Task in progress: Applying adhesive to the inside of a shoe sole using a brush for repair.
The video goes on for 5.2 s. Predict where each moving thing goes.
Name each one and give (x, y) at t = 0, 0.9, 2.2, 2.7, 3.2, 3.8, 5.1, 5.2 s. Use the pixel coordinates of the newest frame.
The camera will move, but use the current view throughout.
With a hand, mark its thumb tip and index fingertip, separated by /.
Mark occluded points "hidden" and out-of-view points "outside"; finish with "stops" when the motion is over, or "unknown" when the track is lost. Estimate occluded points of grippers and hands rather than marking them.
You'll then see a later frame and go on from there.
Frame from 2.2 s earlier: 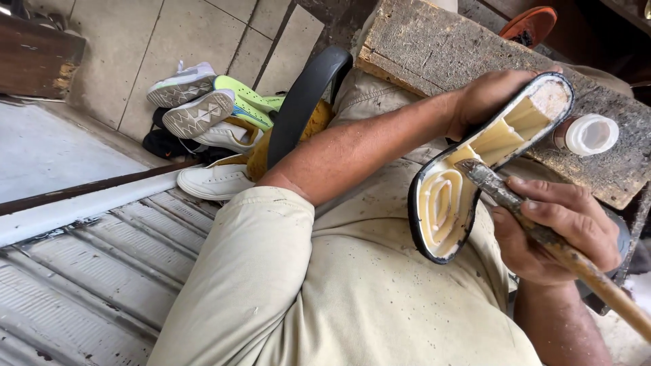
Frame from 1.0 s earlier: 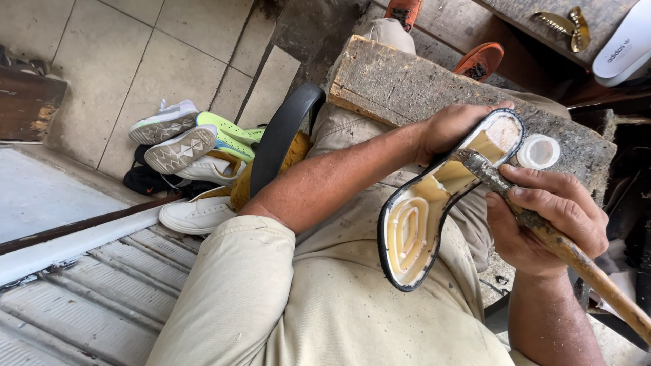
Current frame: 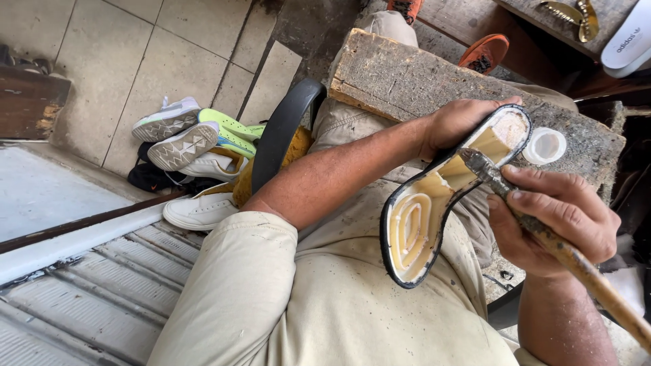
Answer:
wooden-handled glue brush: (559, 248) (523, 264) (602, 219) (547, 260) (487, 272) (513, 255) (561, 215) (567, 212)
left hand: (520, 97)/(507, 129) (517, 93)/(497, 122) (527, 103)/(509, 140) (520, 98)/(500, 130) (512, 94)/(493, 129) (510, 96)/(492, 125) (520, 104)/(505, 137) (520, 106)/(508, 138)
right hand: (491, 190)/(514, 199) (465, 205)/(480, 213) (533, 177)/(560, 182) (485, 201)/(501, 210) (444, 221)/(450, 233) (448, 212)/(464, 213) (498, 188)/(519, 187) (511, 183)/(537, 186)

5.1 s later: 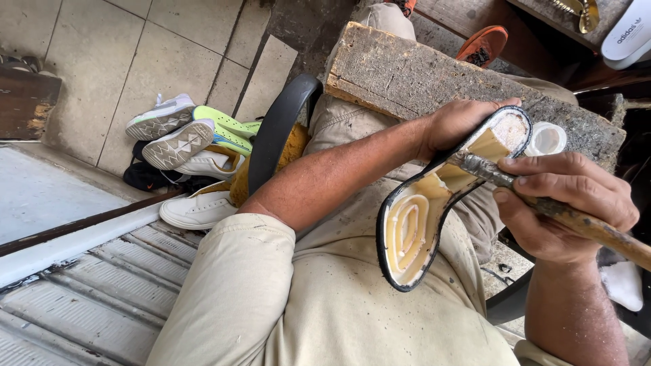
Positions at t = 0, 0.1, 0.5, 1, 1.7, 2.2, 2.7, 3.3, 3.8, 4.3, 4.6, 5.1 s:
black-edged cream wedge shoe sole: (444, 186) (444, 186) (440, 190) (442, 192) (441, 191) (447, 169) (412, 138) (426, 142) (448, 153) (442, 155) (441, 156) (447, 157)
wooden-handled glue brush: (561, 212) (568, 209) (589, 204) (617, 193) (628, 206) (599, 244) (648, 182) (636, 171) (517, 212) (460, 203) (460, 202) (473, 223)
left hand: (519, 98)/(504, 132) (519, 100)/(507, 133) (524, 101)/(511, 134) (534, 104)/(520, 137) (533, 102)/(515, 139) (530, 74)/(503, 110) (474, 25)/(448, 57) (490, 39)/(474, 71) (509, 69)/(528, 84) (492, 79)/(490, 101) (491, 78)/(489, 101) (503, 79)/(525, 85)
right hand: (497, 185)/(519, 184) (511, 180)/(537, 183) (526, 173)/(549, 177) (557, 160)/(579, 168) (563, 170)/(591, 174) (569, 228)/(597, 215) (576, 152)/(582, 144) (623, 149)/(619, 160) (532, 231)/(532, 196) (427, 209)/(454, 191) (425, 201)/(454, 191) (420, 193)/(449, 197)

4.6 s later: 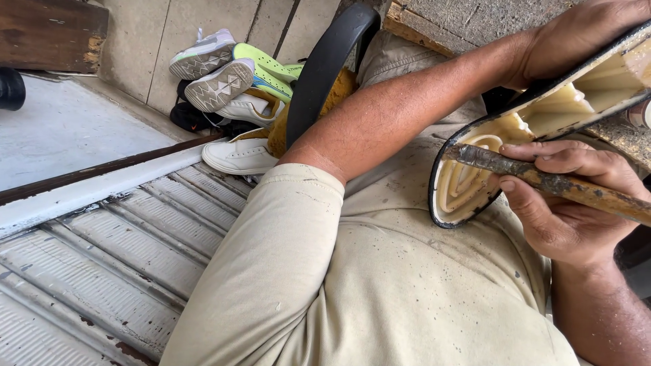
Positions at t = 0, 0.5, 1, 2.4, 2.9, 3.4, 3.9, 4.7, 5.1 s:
wooden-handled glue brush: (557, 185) (575, 218) (552, 251) (561, 225) (573, 245) (592, 248) (605, 244) (575, 227) (552, 227)
left hand: outside/(643, 40) outside outside outside/(648, 31) (649, 30)/outside outside/(641, 50) outside/(645, 53) outside outside/(643, 33)
right hand: (504, 178)/(551, 169) (503, 168)/(545, 178) (509, 171)/(528, 187) (492, 187)/(515, 189) (501, 175)/(521, 189) (525, 164)/(541, 184) (535, 163)/(554, 173) (504, 185)/(528, 189) (489, 212)/(511, 205)

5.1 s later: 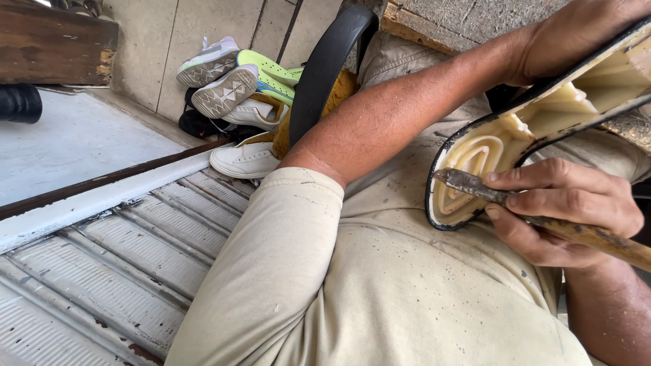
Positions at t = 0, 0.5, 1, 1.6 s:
wooden-handled glue brush: (554, 224) (546, 228) (551, 207) (587, 235)
left hand: outside/(643, 21) (640, 7)/(639, 52) outside/(636, 25) outside/(646, 30)
right hand: (489, 210)/(511, 202) (493, 231)/(508, 222) (493, 187)/(521, 188) (516, 164)/(531, 177)

